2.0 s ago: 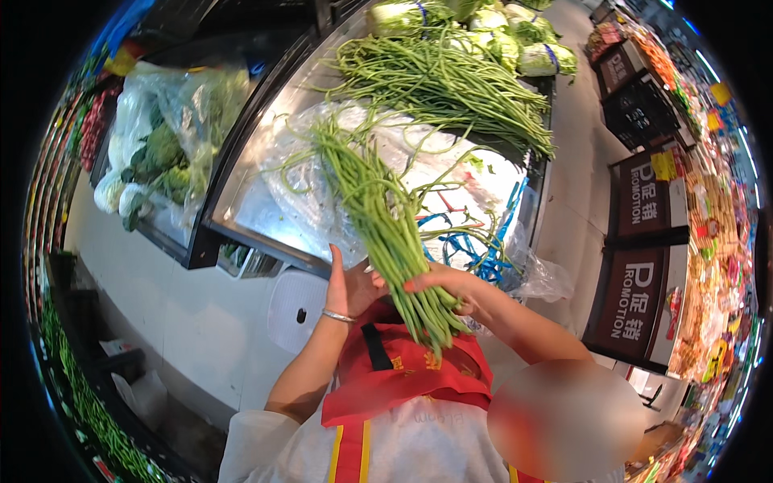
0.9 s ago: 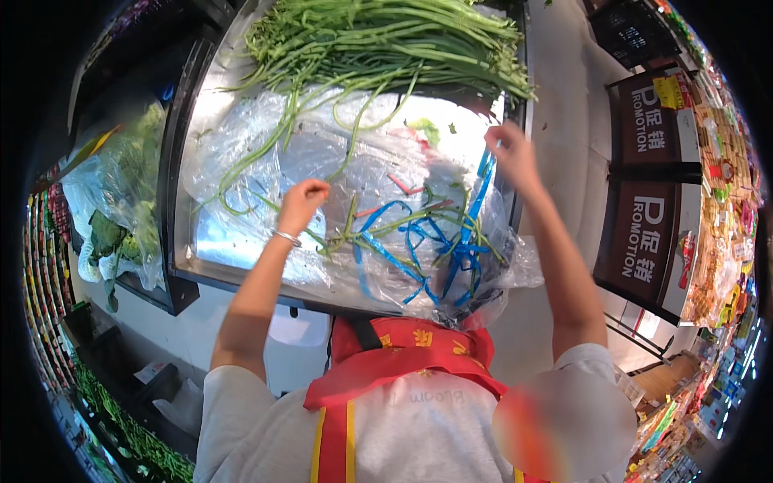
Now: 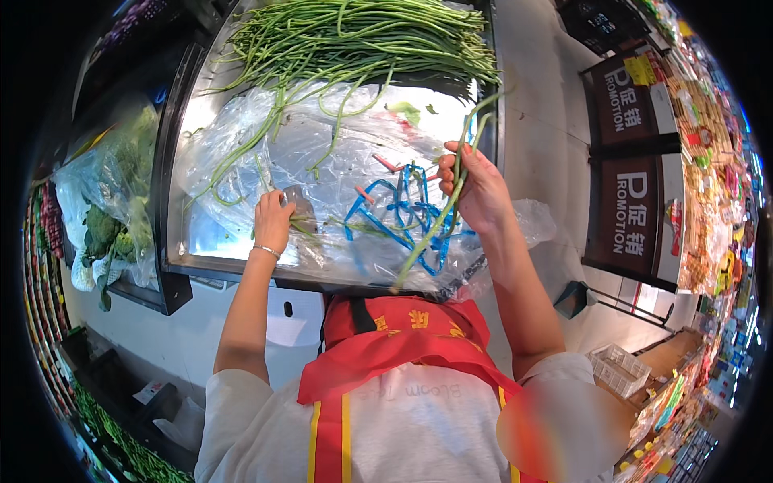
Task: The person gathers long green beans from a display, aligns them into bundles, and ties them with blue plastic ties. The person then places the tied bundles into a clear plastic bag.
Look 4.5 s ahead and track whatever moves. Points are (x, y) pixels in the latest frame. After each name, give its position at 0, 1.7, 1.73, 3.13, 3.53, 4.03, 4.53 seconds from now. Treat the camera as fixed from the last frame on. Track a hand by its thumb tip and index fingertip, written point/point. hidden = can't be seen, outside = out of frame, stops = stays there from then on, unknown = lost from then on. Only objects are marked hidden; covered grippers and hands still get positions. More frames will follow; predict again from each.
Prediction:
pair of long green beans: (452, 199) (493, 311) (497, 314) (603, 248) (607, 139) (582, 50) (531, 13)
left hand: (285, 220)/(292, 209) (298, 209)/(297, 204) (295, 207)/(294, 203) (612, 250)/(616, 248) (622, 147)/(622, 145) (585, 31)/(579, 31) outside
right hand: (470, 145)/(448, 145) (563, 279)/(556, 271) (567, 283)/(560, 275) (619, 227)/(601, 223) (633, 154)/(614, 158) (620, 84)/(614, 91) (581, 48)/(577, 49)

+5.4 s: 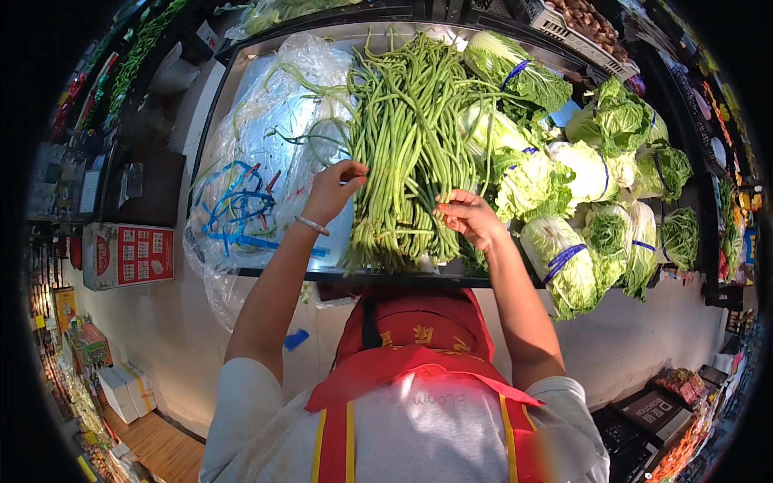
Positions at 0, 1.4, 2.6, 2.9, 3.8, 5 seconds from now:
large bundle of long green beans: (396, 151) (396, 151) (404, 134) (425, 134) (401, 148) (401, 148)
clear plastic bag: (268, 157) (268, 157) (268, 157) (268, 157) (271, 209) (276, 303)
tangle of blue plastic ties: (238, 208) (238, 208) (238, 208) (238, 208) (279, 192) (253, 292)
left hand: (362, 176)/(365, 169) (435, 225)/(437, 220) (360, 175)/(332, 164) (419, 190)/(394, 189) (206, 379)/(206, 377) (257, 433)/(262, 424)
right hand: (442, 205)/(439, 196) (451, 204)/(456, 206) (441, 219)/(469, 200) (473, 219)/(484, 203) (313, 177)/(320, 188) (271, 214)/(298, 198)

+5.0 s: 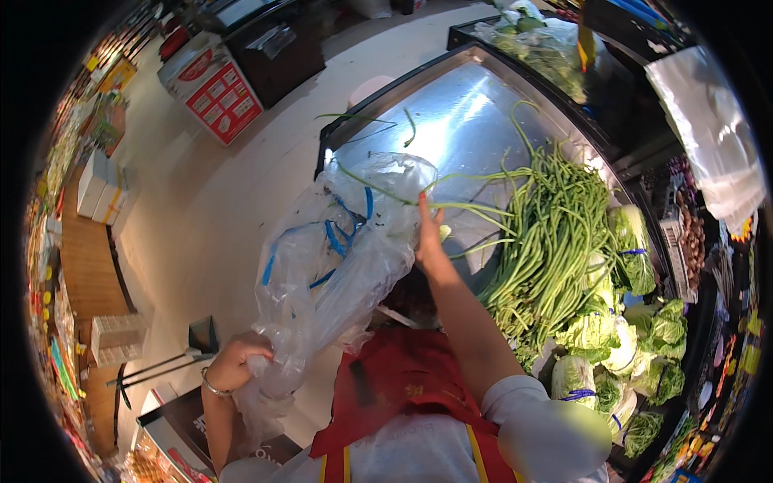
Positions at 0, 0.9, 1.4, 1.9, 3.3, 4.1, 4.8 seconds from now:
clear plastic bag: (338, 260) (339, 287) (364, 267) (337, 295) hidden hidden hidden
tangle of blue plastic ties: (338, 235) (269, 262) (274, 279) (278, 291) hidden hidden hidden
single long green bean: (405, 200) (405, 200) (515, 170) (645, 216) (559, 306) (554, 300) (543, 307)
single long green bean: (483, 176) (483, 176) (483, 176) (483, 176) (498, 228) (625, 206) (592, 310)
left hand: (248, 365)/(265, 362) (318, 332)/(305, 315) (357, 295)/(341, 266) (307, 304)/(298, 299) (463, 208)/(465, 205) (671, 174)/(679, 176) (565, 321)/(558, 338)
right hand: (423, 196)/(437, 202) (377, 234)/(338, 235) (455, 218)/(408, 192) (691, 239)/(668, 206) (567, 278)/(573, 261) (597, 295)/(591, 287) (597, 310)/(594, 303)

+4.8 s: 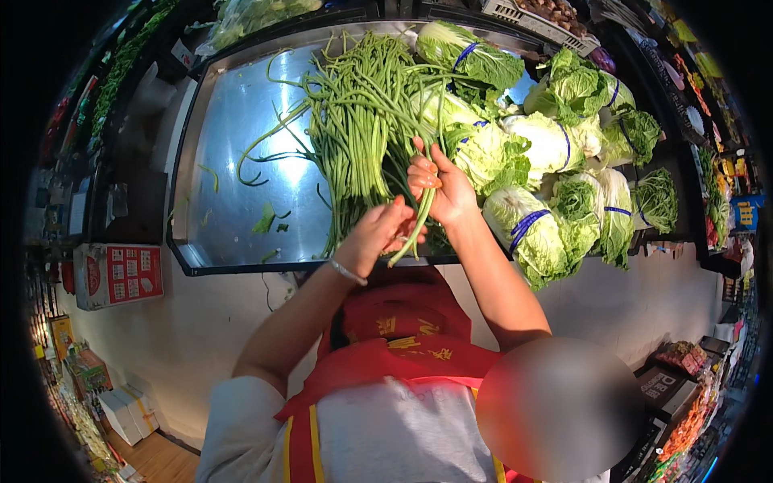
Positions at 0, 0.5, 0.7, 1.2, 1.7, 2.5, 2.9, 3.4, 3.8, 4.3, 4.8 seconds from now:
single long green bean: (429, 181) (421, 168) (427, 143) (442, 133) hidden hidden hidden hidden hidden hidden hidden
single long green bean: (423, 151) (407, 162) (410, 143) (431, 132) hidden hidden hidden hidden hidden hidden hidden
thin green bean scrap: (178, 208) (178, 208) (178, 208) (178, 208) (178, 208) (178, 208) (178, 208) (178, 208) (178, 208) (185, 217) (215, 171)
short curved bean piece: (214, 176) (214, 176) (214, 176) (214, 176) (214, 176) (214, 176) (214, 176) (214, 176) (214, 176) (214, 176) (233, 166)
left hand: (395, 191)/(415, 208) (405, 225)/(424, 230) (408, 194)/(422, 198) (418, 204)/(416, 199) (409, 202)/(406, 195) (406, 205)/(404, 193) (411, 198)/(407, 193) (324, 299)/(315, 288) (282, 361)/(272, 356) (248, 387)/(242, 383) (236, 365)/(234, 362)
right hand: (436, 144)/(421, 142) (422, 140)/(396, 149) (415, 185)/(406, 179) (427, 172)/(429, 164) (413, 186)/(415, 180) (405, 183)/(418, 181) (413, 183)/(420, 184) (426, 182)/(427, 165) (249, 219)/(239, 208) (206, 216)/(210, 213) (231, 171)/(234, 164)

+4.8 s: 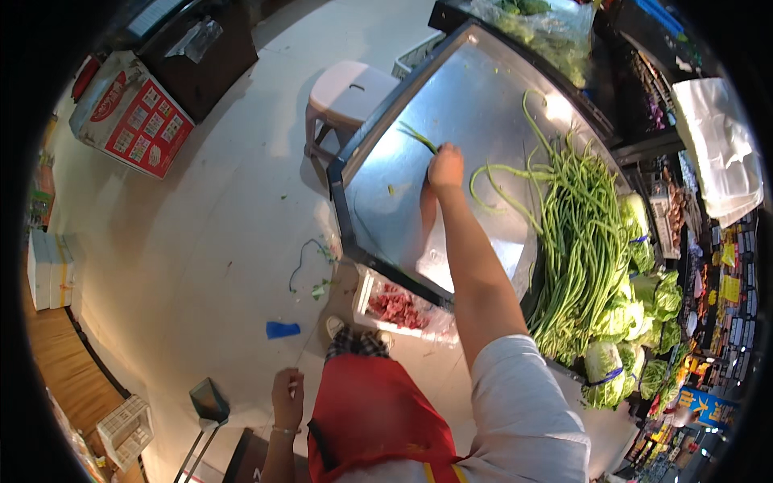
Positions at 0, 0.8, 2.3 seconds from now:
thin green bean scrap: (420, 138) (483, 239) (417, 370)
short curved bean piece: (444, 155) (488, 234) hidden
green leaf scrap: hidden (468, 261) (424, 371)
left hand: (300, 382)/(299, 378) (390, 186)/(393, 176) (405, 246)/(406, 244)
right hand: (432, 154)/(439, 150) (469, 247)/(477, 241) (430, 372)/(430, 359)

